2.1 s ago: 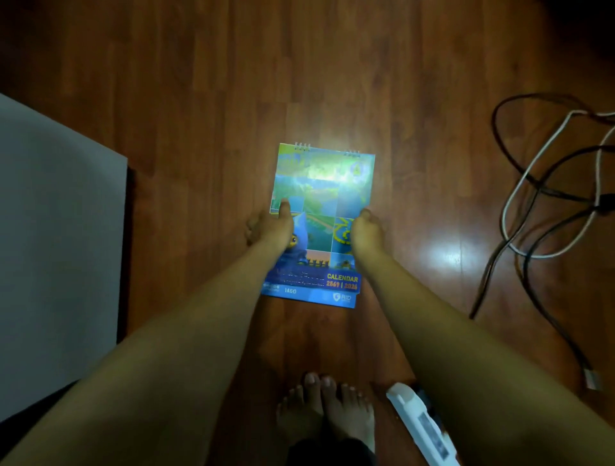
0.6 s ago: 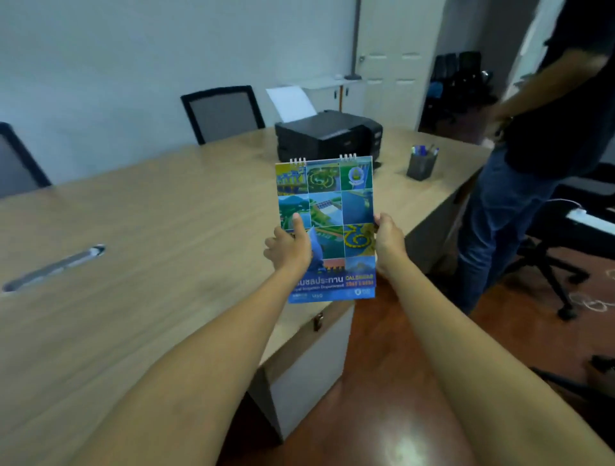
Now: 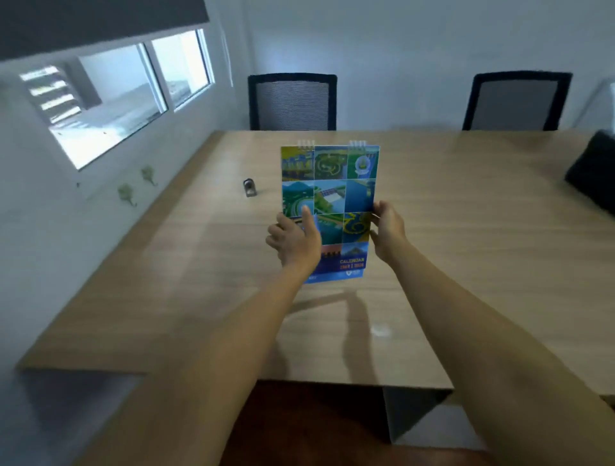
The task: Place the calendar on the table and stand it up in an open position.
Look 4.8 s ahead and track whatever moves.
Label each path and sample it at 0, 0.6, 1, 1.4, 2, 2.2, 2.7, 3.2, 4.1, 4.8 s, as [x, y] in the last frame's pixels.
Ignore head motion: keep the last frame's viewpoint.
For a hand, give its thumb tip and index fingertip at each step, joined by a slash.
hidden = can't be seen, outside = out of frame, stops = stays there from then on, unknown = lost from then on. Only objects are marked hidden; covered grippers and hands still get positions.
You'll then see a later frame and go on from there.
blue spiral-bound desk calendar: [329, 213] [301, 226] [312, 234] [326, 238] [326, 241] [328, 241] [323, 240] [324, 239] [331, 230] [338, 224]
left hand: [303, 207]/[279, 216] [301, 263]/[277, 259] [302, 277]/[299, 255] [333, 264]/[316, 218] [324, 264]/[313, 215] [325, 264]/[318, 218] [305, 259]/[300, 224] [311, 263]/[301, 232] [363, 270]/[328, 256] [351, 246]/[314, 249]
right hand: [378, 209]/[368, 208] [329, 205]/[320, 207] [330, 191]/[317, 205] [335, 233]/[328, 227] [324, 298]/[342, 234] [327, 291]/[334, 229] [342, 281]/[337, 226] [339, 286]/[338, 230] [350, 171]/[330, 185] [379, 180]/[356, 189]

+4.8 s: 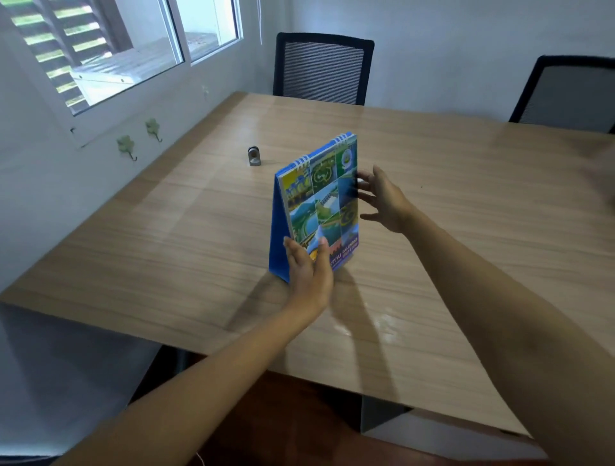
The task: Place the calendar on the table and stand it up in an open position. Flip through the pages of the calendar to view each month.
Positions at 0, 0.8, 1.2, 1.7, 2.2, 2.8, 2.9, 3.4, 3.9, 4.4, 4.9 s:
blue spiral-bound desk calendar: [320, 209] [322, 213] [321, 216] [319, 227] [322, 225] [322, 203] [323, 204] [321, 215] [320, 226] [320, 208] [322, 215]
left hand: [324, 237]/[289, 233] [273, 182]/[290, 194] [273, 178]/[296, 197] [270, 217]/[271, 222] [259, 159]/[270, 184] [293, 132]/[290, 115] [300, 142]/[293, 128] [269, 152]/[294, 170] [257, 161]/[286, 195] [276, 93]/[297, 121] [308, 142]/[300, 135]
right hand: [375, 166]/[351, 173] [377, 215]/[367, 216] [372, 222]/[362, 218] [367, 232]/[378, 237] [403, 192]/[379, 206] [356, 144]/[371, 131] [356, 153]/[374, 136] [394, 175]/[380, 186] [404, 186]/[363, 203] [414, 110]/[378, 118] [360, 151]/[375, 141]

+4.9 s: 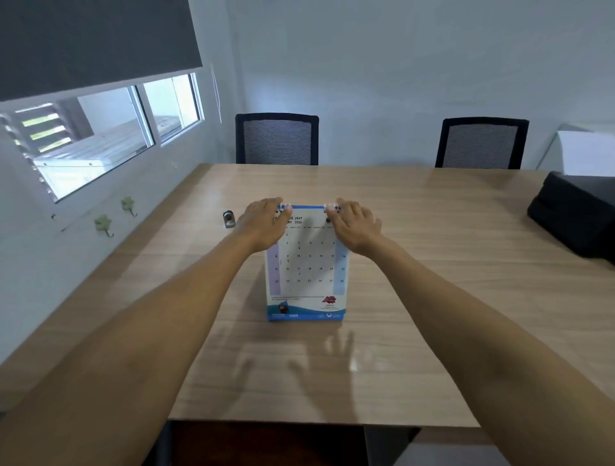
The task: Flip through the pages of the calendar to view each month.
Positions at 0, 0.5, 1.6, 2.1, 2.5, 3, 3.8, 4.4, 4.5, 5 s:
left hand: [287, 205]/[278, 200] [256, 223]/[278, 224] [261, 171]/[274, 182] [288, 206]/[282, 201] [250, 206]/[265, 221] [254, 213]/[276, 235] [289, 201]/[291, 206] [264, 201]/[266, 220] [262, 213]/[275, 229] [255, 212]/[268, 233]
right hand: [330, 208]/[339, 198] [362, 221]/[330, 229] [366, 178]/[341, 188] [328, 206]/[335, 195] [361, 208]/[342, 219] [365, 209]/[344, 229] [325, 200]/[331, 188] [350, 208]/[353, 218] [357, 212]/[346, 230] [352, 210]/[341, 231]

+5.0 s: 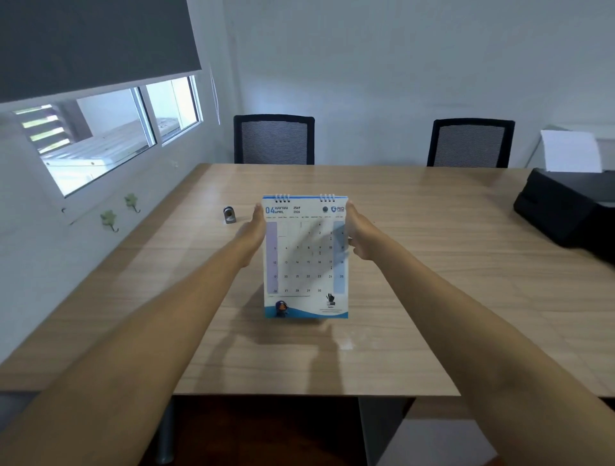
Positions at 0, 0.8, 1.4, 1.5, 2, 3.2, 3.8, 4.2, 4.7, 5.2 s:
blue spiral-bound desk calendar: [306, 257] [305, 241] [305, 249] [305, 250] [308, 260] [304, 248] [306, 250] [304, 252] [304, 258] [305, 250]
left hand: [258, 200]/[269, 222] [291, 194]/[288, 190] [259, 195]/[268, 210] [253, 205]/[270, 220] [253, 197]/[271, 227] [288, 185]/[269, 181] [250, 203]/[279, 216] [249, 197]/[254, 218] [263, 225]/[265, 226] [278, 233]/[288, 235]
right hand: [346, 199]/[337, 220] [321, 202]/[328, 185] [340, 203]/[347, 207] [341, 205]/[340, 219] [356, 197]/[339, 220] [327, 190]/[349, 180] [360, 209]/[330, 224] [360, 207]/[346, 219] [346, 230]/[338, 234] [341, 241]/[332, 238]

